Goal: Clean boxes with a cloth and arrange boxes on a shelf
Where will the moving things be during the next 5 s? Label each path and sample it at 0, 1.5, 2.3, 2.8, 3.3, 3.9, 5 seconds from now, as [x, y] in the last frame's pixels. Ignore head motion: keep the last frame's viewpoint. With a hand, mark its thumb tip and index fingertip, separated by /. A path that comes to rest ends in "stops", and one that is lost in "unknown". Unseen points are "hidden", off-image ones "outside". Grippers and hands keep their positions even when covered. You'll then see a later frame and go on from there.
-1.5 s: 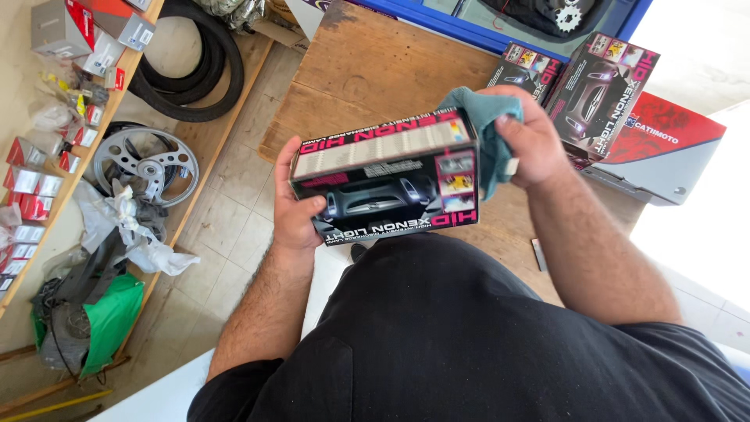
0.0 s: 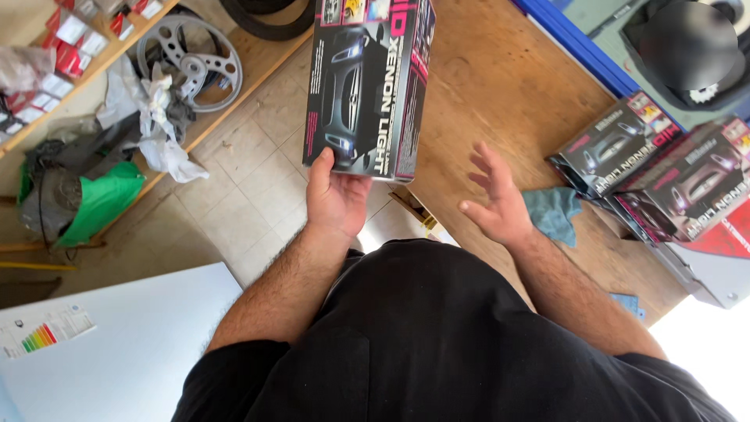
black HID xenon light box: [368, 84] outside outside outside outside outside hidden
left hand: [329, 152]/[339, 145] outside outside outside outside outside [276, 184]/[289, 174]
right hand: [458, 205]/[484, 145] outside outside outside outside outside [347, 269]/[355, 270]

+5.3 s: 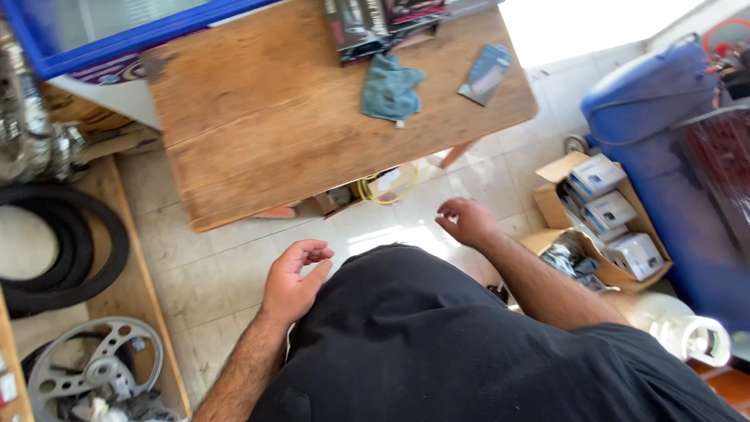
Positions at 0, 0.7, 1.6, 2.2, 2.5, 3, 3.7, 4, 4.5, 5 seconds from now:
purplish-black HID xenon light box: [412, 12] [412, 12] [412, 12] outside outside [329, 16] [307, 72] [251, 59] [276, 63] [341, 2]
teal cleaning cloth: [390, 90] [390, 90] [390, 90] [390, 90] [390, 90] [386, 91] outside [325, 83] [333, 38] outside
small flat blue package: [485, 74] [481, 65] [503, 80] [505, 72] stops
left hand: [329, 263]/[325, 244] [321, 167]/[317, 156] [365, 77]/[360, 68] [397, 9]/[387, 25] [410, 3]/[393, 10] [353, 56]/[317, 41] [296, 127]/[311, 105] [243, 138]/[263, 108] [263, 151]/[268, 129] [343, 98]/[278, 45]
right hand: [439, 220]/[440, 211] [444, 118]/[450, 96] [493, 114]/[495, 106] outside outside [400, 117]/[379, 86] outside [351, 121]/[332, 89] [338, 70]/[325, 24] [371, 42]/[337, 28]

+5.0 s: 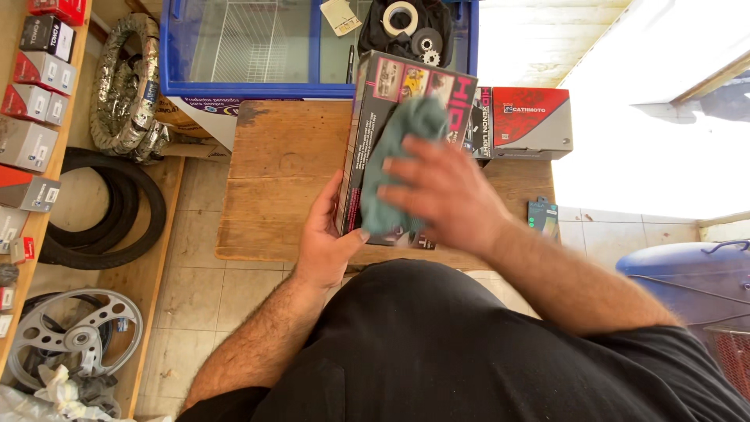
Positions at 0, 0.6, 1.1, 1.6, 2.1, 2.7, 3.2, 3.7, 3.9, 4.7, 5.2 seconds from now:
purplish-black HID xenon light box: [404, 147] [392, 153] [426, 144] [421, 150] [393, 208] [328, 117] [324, 137] [319, 191] [303, 210] [203, 340] [125, 372]
teal cleaning cloth: [401, 164] [413, 177] [357, 205] [340, 218] [470, 148] [427, 175] [468, 127] [447, 192] [446, 203] [446, 217] [446, 217]
left hand: [371, 232]/[338, 175] [356, 229]/[330, 183] [383, 251]/[318, 180] [376, 261]/[303, 198] [328, 279]/[320, 215] [334, 198]/[375, 174] [361, 196]/[391, 184] [347, 236]/[367, 223] [325, 275]/[342, 253] outside outside
right hand: [405, 209]/[381, 195] [441, 231]/[410, 218] [370, 249]/[352, 236] [364, 252]/[350, 246] [480, 158]/[445, 138] [410, 240]/[395, 216] [444, 173]/[438, 151] [446, 214]/[438, 199] [451, 231]/[443, 212] outside/[142, 410] outside/[41, 410]

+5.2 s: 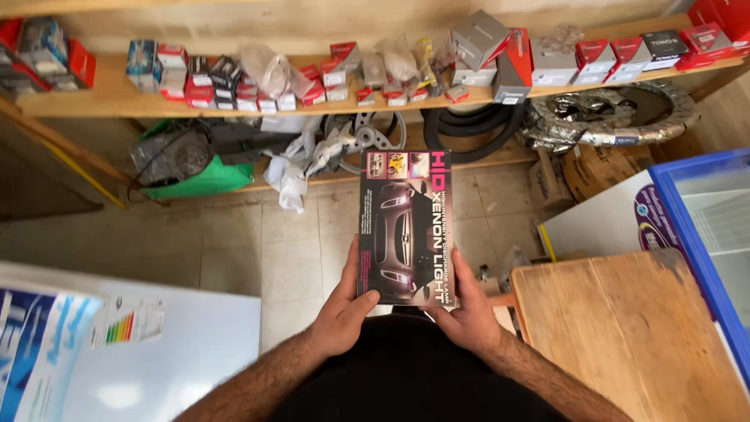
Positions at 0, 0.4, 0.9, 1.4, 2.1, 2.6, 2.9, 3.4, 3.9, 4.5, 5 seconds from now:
purplish-black HID xenon light box: [405, 229] [389, 136] outside outside [453, 1] outside outside hidden hidden hidden hidden
left hand: [375, 290]/[357, 238] [427, 136]/[396, 78] outside outside outside [410, 48]/[420, 40] [468, 159]/[477, 161] [518, 331]/[534, 351] [597, 415]/outside outside outside
right hand: [426, 306]/[458, 251] [446, 148]/[470, 89] outside outside outside [465, 157]/[470, 162] [472, 295]/[476, 300] outside outside outside outside

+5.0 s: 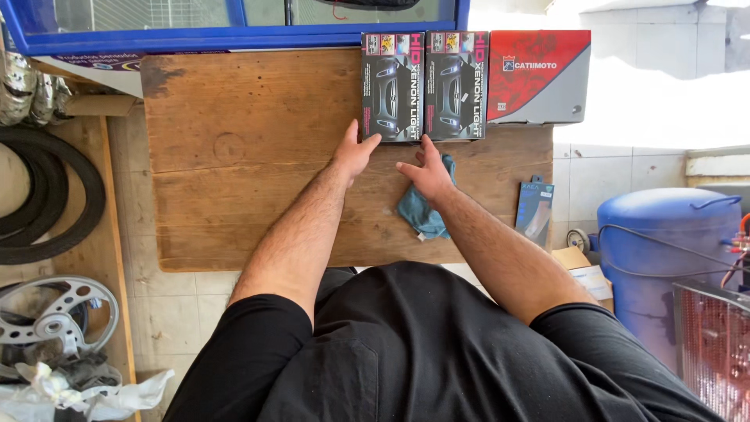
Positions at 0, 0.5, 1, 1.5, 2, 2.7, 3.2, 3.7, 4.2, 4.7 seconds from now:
black HID xenon light box: [393, 88] [382, 133] [381, 139] [328, 170] [231, 152] [246, 181] [294, 231] [335, 219] [285, 266] [242, 312]
teal cleaning cloth: [424, 205] [424, 205] [434, 199] [413, 159] [272, 275] [300, 297] [421, 287] [474, 310] [564, 346] outside
left hand: [381, 136]/[357, 121] [371, 173]/[350, 169] [367, 184]/[350, 169] [280, 229]/[289, 218] [190, 259]/[231, 240] [182, 296]/[203, 274] [187, 338]/[192, 257] [257, 293]/[301, 254] [275, 324]/[319, 280] [231, 372]/[283, 313]
right hand: [397, 167]/[427, 137] [399, 201]/[413, 176] [411, 222]/[418, 183] [415, 156]/[428, 124] [270, 337]/[256, 289] [289, 310]/[298, 247] [406, 276]/[391, 231] [480, 336]/[454, 272] [578, 356]/[563, 321] outside

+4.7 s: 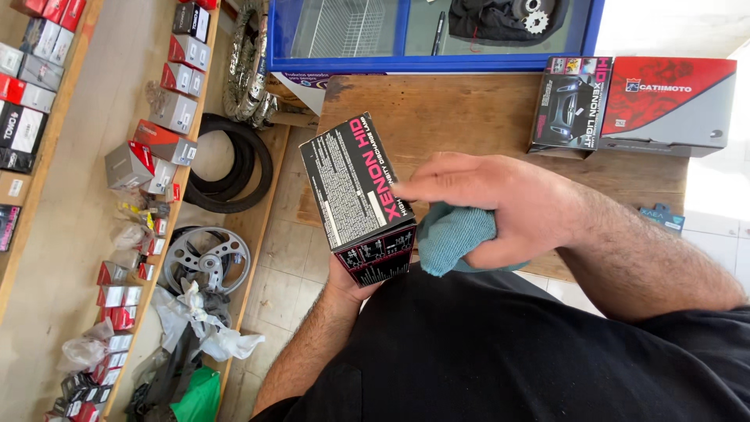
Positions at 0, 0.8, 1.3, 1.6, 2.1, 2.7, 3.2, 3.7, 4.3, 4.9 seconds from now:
black HID xenon light box: [357, 197] [390, 207] [355, 213] [353, 170] [371, 155] [324, 178] [268, 224] [132, 334] [29, 359] outside
teal cleaning cloth: [459, 238] [490, 130] [356, 169] [277, 296] [318, 248] [494, 177] [489, 189] [489, 189] hidden hidden
left hand: [343, 217]/[385, 199] [349, 268]/[355, 234] [367, 250]/[300, 226] [347, 239]/[306, 209] [321, 237]/[336, 221] [298, 251]/[322, 226] [275, 298]/[285, 269] [183, 408]/[119, 397] [79, 391]/[14, 410] outside
right hand: [466, 244]/[395, 191] [530, 142]/[528, 78] [370, 218]/[349, 189] [285, 332]/[277, 319] [334, 283]/[313, 275] [498, 190]/[491, 173] [336, 285]/[308, 211] [199, 343]/[183, 299] [100, 361]/[55, 318] outside

